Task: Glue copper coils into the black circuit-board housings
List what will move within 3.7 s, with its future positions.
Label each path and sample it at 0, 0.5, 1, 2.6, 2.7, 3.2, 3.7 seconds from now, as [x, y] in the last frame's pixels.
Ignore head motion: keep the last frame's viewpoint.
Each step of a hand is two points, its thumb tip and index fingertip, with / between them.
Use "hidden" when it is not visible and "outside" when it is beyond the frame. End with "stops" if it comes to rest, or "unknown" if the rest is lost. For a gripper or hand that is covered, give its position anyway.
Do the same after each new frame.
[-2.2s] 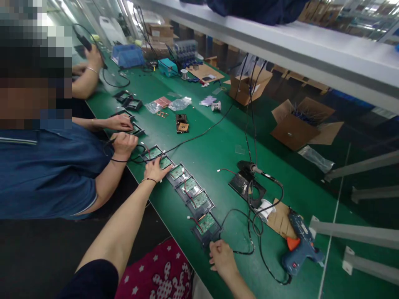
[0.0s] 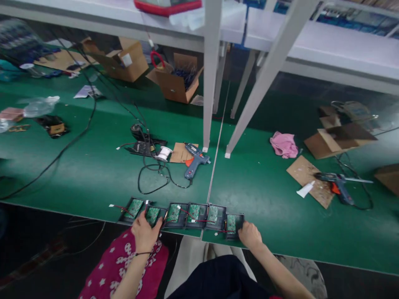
black housing with green circuit board: [133, 209] [184, 205] [236, 209] [256, 206] stops
black housing with green circuit board: [153, 216] [201, 213] [249, 217] [276, 218] stops
black housing with green circuit board: [176, 215] [221, 212] [271, 217] [295, 218] stops
black housing with green circuit board: [196, 216] [240, 216] [287, 219] [314, 222] stops
black housing with green circuit board: [216, 218] [258, 221] [305, 225] [335, 229] [335, 229] [334, 231] [337, 235]
black housing with green circuit board: [234, 226] [274, 232] [321, 238] [360, 235] [360, 235] [360, 235] [368, 233]
left hand: [159, 217]/[145, 211] [202, 216]/[192, 206] [250, 222]/[239, 210] [326, 250]/[322, 245] [326, 250]/[322, 245] [343, 248]/[341, 241] [344, 254]/[343, 249]
right hand: [240, 230]/[244, 228] [278, 238]/[282, 237] [327, 244]/[330, 243] [378, 234]/[376, 224] [377, 234]/[375, 224] [378, 230]/[373, 220] [380, 235]/[376, 234]

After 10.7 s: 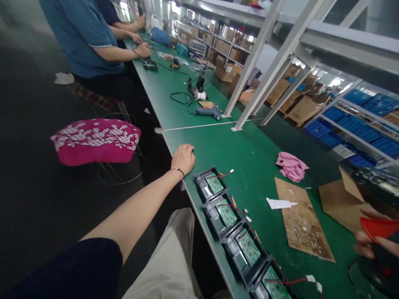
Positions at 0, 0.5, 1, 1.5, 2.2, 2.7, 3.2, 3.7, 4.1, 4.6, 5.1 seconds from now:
blue glue gun with orange trigger: hidden [277, 200] [244, 186] [239, 187] [240, 189] [274, 229] [261, 228] [264, 231] [270, 235] [311, 288] [306, 286]

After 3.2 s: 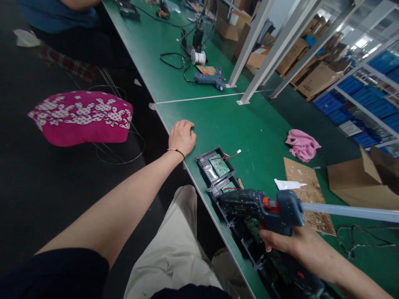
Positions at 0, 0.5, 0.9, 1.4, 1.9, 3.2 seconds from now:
blue glue gun with orange trigger: [276, 216] [278, 219] [285, 223] [326, 275] [318, 270] outside
right hand: [265, 233]/[272, 248] [268, 232]/[275, 240] [274, 242]/[275, 246] [312, 291]/outside [305, 288]/outside outside

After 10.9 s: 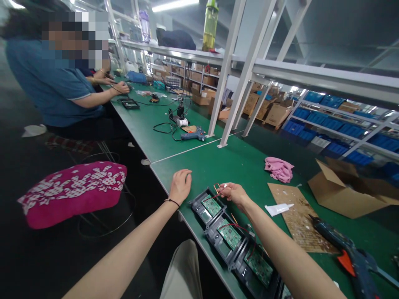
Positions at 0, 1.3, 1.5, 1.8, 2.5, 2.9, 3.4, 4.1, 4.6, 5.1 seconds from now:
small copper coil: [217, 189] [207, 211] [207, 205] [203, 204] [200, 207] [201, 207] [201, 210] [203, 210] hidden hidden
left hand: [191, 176]/[194, 174] [199, 210]/[206, 206] [194, 209]/[201, 197] [193, 213]/[199, 200] [192, 214]/[198, 201] [191, 212]/[201, 202] [189, 210]/[201, 203] [191, 210]/[201, 203] [187, 214]/[203, 203] [208, 239]/[218, 234]
right hand: [219, 186]/[218, 187] [212, 212]/[214, 217] [212, 204]/[213, 209] [209, 203]/[210, 208] [206, 204]/[207, 214] [203, 204]/[207, 213] [206, 215]/[204, 215] [200, 224]/[200, 209] [241, 206]/[238, 202] [236, 214]/[236, 212]

